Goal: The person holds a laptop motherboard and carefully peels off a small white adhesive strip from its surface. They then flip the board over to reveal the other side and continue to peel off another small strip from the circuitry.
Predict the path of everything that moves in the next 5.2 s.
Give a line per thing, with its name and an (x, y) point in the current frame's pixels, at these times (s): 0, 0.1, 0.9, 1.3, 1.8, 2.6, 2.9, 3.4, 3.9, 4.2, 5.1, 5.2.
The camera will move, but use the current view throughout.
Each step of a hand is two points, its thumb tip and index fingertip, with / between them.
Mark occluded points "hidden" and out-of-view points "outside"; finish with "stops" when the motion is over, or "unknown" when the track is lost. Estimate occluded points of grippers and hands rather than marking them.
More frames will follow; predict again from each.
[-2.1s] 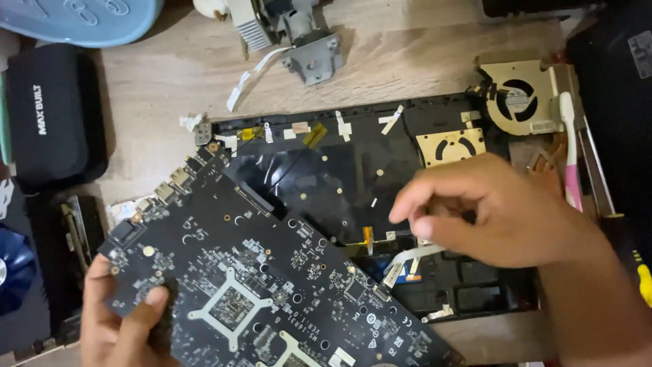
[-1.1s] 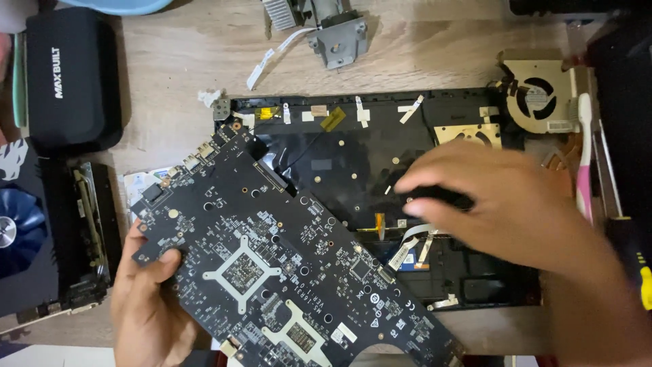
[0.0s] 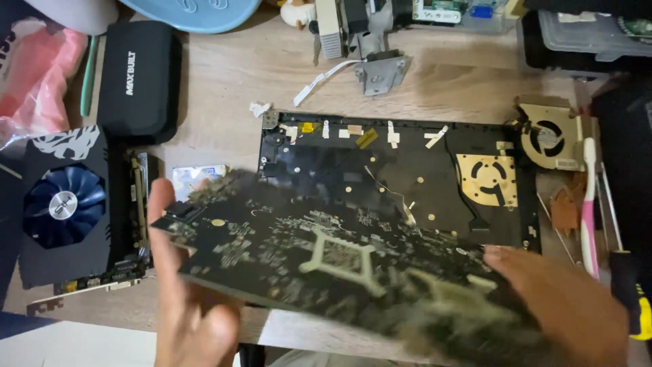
black laptop motherboard: (362, 260) (376, 261) (366, 179) (363, 181) (366, 183) (371, 188) (373, 189) (375, 190) (372, 181) (370, 179) stops
left hand: (226, 303)/(163, 184) (243, 292)/(163, 179) (261, 183)/(233, 129) (272, 188)/(247, 139) (277, 187)/(256, 145) (279, 188)/(262, 169) (248, 196)/(241, 180) (263, 249)/(240, 199) (251, 233)/(238, 201) (245, 225)/(239, 199) (235, 213)/(234, 192) (236, 220)/(237, 192)
right hand: (533, 287)/(487, 251) (532, 282)/(492, 247) (498, 224)/(486, 195) (485, 222)/(475, 194) (487, 225)/(473, 196) (487, 229)/(479, 197) (490, 233)/(484, 201) (534, 266)/(549, 227) (528, 252)/(544, 221) (525, 248)/(540, 212) (553, 244)/(551, 226) (554, 246)/(552, 227)

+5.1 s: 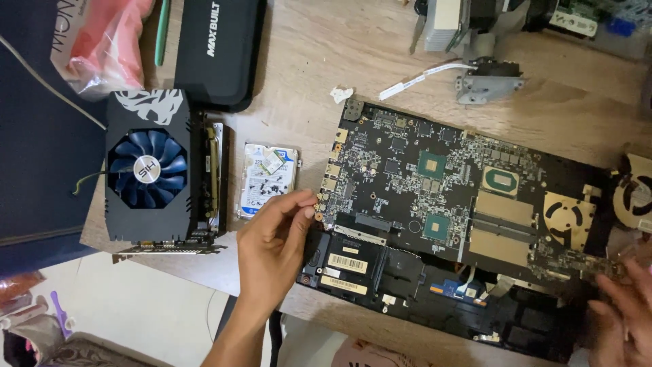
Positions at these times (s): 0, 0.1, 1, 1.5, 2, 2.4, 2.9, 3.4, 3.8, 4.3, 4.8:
thin twisted wire with white connector: hidden hidden (384, 245) (382, 254) (370, 251) (332, 233) stops
left hand: (308, 212)/(311, 192) (309, 219)/(315, 195) (337, 238)/(340, 227) (325, 249)/(337, 244) (333, 252)/(333, 240) (324, 247)/(325, 235) (304, 226)/(314, 197) (309, 213)/(316, 192) (308, 213)/(319, 196) (310, 227)/(321, 203) (320, 227)/(323, 210)
right hand: (599, 296)/(603, 277) (599, 298)/(603, 278) (592, 293)/(594, 276) (583, 293)/(592, 273) (410, 285)/(410, 261) (338, 241)/(339, 233) (335, 233)/(336, 229) (333, 234)/(336, 233) (334, 230)/(337, 232) (336, 228)/(337, 234) (332, 232)/(338, 235)

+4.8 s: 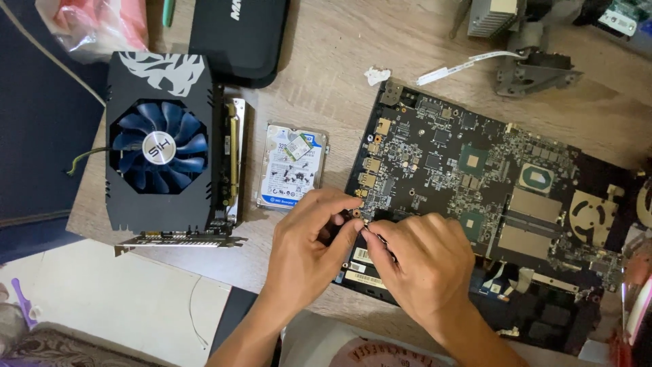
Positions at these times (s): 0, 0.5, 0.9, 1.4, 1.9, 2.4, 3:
thin twisted wire with white connector: (366, 225) (366, 220) (368, 220) (373, 225) (374, 225) (414, 246) (392, 232)
left hand: (358, 222)/(361, 203) (361, 222)/(363, 203) (360, 225)/(362, 204) (360, 225)/(366, 215) (363, 229)/(366, 221) stops
right hand: (368, 228)/(375, 231) (370, 220)/(375, 227) (384, 214)/(381, 227) (377, 223)/(387, 228) (381, 224)/(386, 225) (407, 259)/(430, 221) (410, 222)/(414, 215)

